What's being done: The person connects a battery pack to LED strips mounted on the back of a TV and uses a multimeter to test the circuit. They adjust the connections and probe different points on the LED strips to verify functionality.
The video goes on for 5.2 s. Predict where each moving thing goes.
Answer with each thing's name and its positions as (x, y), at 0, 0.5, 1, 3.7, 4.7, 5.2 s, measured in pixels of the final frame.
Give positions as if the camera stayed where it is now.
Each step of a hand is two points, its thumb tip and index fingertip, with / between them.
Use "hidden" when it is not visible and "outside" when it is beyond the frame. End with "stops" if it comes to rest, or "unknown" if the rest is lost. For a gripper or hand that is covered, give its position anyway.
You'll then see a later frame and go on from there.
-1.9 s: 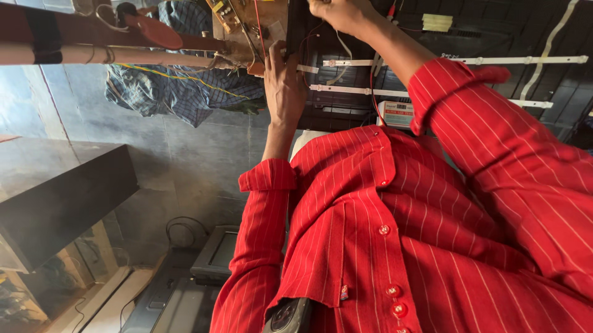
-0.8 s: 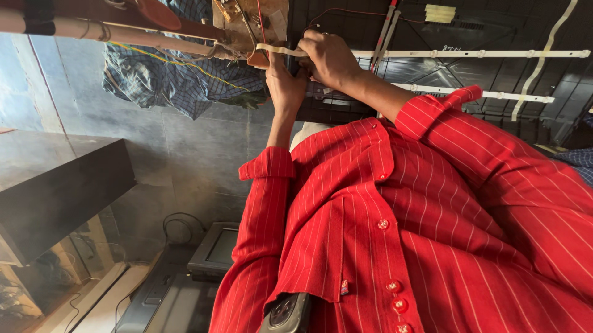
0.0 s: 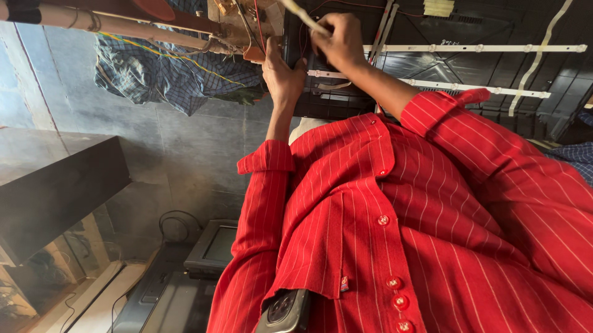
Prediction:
strip of masking tape: (309, 21) outside (375, 49) outside (317, 53) (107, 89)
strip of masking tape: (539, 55) (539, 55) (539, 55) hidden (303, 16) (51, 98)
left hand: (303, 60)/(281, 41) (313, 55)/(295, 36) (382, 21)/(396, 37) outside (305, 22)/(317, 11) (56, 62)/(75, 68)
right hand: (310, 28)/(314, 31) (375, 17)/(374, 17) (459, 71)/(470, 49) outside (411, 95)/(402, 88) (367, 81)/(358, 72)

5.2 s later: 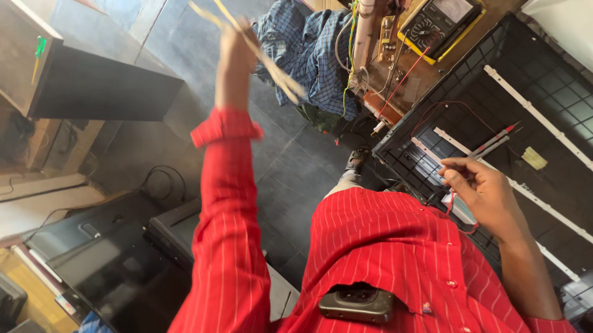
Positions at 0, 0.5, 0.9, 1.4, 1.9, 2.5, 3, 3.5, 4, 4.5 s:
red test probe: (492, 141) (492, 141) (492, 141) (492, 141) (471, 161) (556, 247) (456, 242) (458, 240) (447, 233) (466, 223)
black test probe: (495, 145) (495, 145) (495, 145) (495, 145) (474, 164) (564, 247) (462, 241) (464, 237) (453, 230) (472, 221)
right hand: (450, 175)/(444, 165) (459, 189)/(453, 180) (472, 232)/(469, 225) outside (481, 184)/(486, 169) (542, 264)/(525, 242) (417, 247)/(422, 235) (416, 229)/(423, 230) (417, 231)/(419, 228) (438, 226)/(441, 224)

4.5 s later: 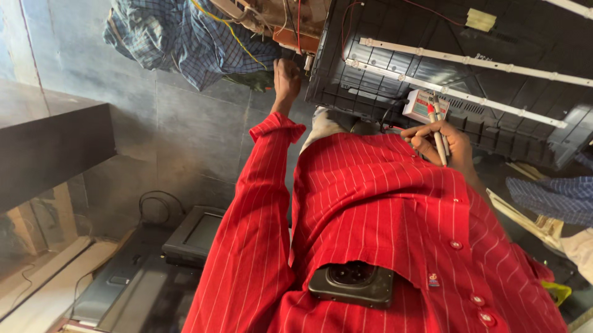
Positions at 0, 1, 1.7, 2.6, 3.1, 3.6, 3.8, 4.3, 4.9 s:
white LED tester box: (424, 107) (410, 110) (380, 97) (388, 97) stops
red test probe: (436, 134) (468, 102) (441, 86) (477, 81) (450, 85) (496, 71) (524, 95) (496, 102) (482, 90)
black test probe: (442, 130) (475, 99) (448, 82) (487, 81) (443, 85) (435, 54) (313, 55) (341, 55) (356, 68)
left hand: (299, 59)/(295, 53) (267, 72)/(266, 61) (277, 70)/(277, 60) (287, 49)/(291, 34) (361, 107)/(398, 78) (368, 58)/(353, 43) (284, 30)/outside (320, 57)/(321, 43) (329, 76)/(331, 60)
right hand: (415, 139)/(418, 135) (404, 130)/(419, 107) (376, 121)/(389, 96) (394, 107)/(415, 75) (363, 121)/(368, 106) (440, 85)/(450, 69) (497, 95)/(501, 87) (454, 101)/(456, 94) (432, 88)/(430, 83)

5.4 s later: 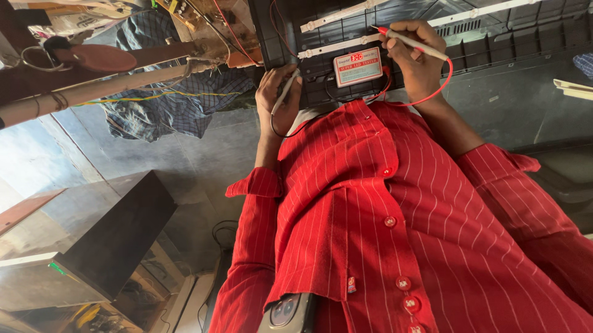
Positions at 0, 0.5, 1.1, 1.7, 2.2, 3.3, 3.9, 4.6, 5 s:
red test probe: (412, 43) (380, 60) (366, 64) (342, 66) (348, 60) (341, 57) (334, 52) (328, 31) (327, 31)
right hand: (389, 39)/(393, 26) (361, 59)/(361, 49) (348, 66)/(348, 56) (329, 70)/(325, 57) (333, 63)/(329, 51) (327, 63)/(323, 52) (322, 59)/(319, 52) (317, 48)/(318, 38) (317, 48)/(318, 39)

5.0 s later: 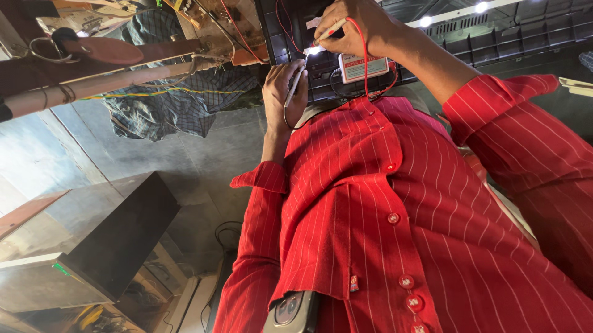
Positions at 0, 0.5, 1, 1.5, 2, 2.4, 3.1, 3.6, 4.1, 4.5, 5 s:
red test probe: (332, 30) (332, 28) (330, 29) (330, 28) (335, 31) (358, 8) (352, 21) stops
black test probe: (295, 85) (294, 85) (293, 85) (293, 85) (294, 86) (290, 67) (297, 70) stops
left hand: (303, 72)/(301, 62) (302, 72)/(300, 61) (303, 72)/(301, 61) (302, 72)/(300, 61) (304, 74)/(301, 62) (301, 56)/(296, 39) (307, 56)/(304, 40) stops
right hand: (321, 47)/(322, 38) (322, 45)/(320, 36) (323, 45)/(321, 36) (324, 45)/(322, 37) (325, 46)/(324, 38) (340, 16)/(334, 8) (333, 30)/(329, 22) stops

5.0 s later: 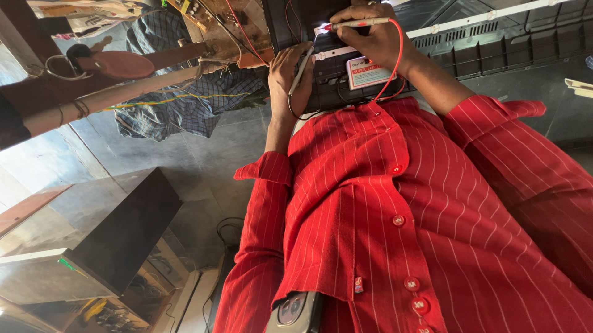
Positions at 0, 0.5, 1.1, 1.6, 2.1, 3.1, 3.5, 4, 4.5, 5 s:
red test probe: (358, 23) (356, 22) (341, 6) (342, 5) outside outside outside outside outside outside
black test probe: (301, 71) (299, 72) (298, 72) (298, 71) (286, 47) outside stops
left hand: (310, 60)/(308, 44) (309, 59)/(308, 44) (308, 58)/(306, 43) (307, 58)/(305, 43) (298, 29)/(293, 13) outside outside outside outside outside
right hand: (337, 32)/(334, 22) (336, 29)/(331, 22) (332, 20)/(326, 14) (330, 21)/(326, 15) outside outside outside outside outside outside

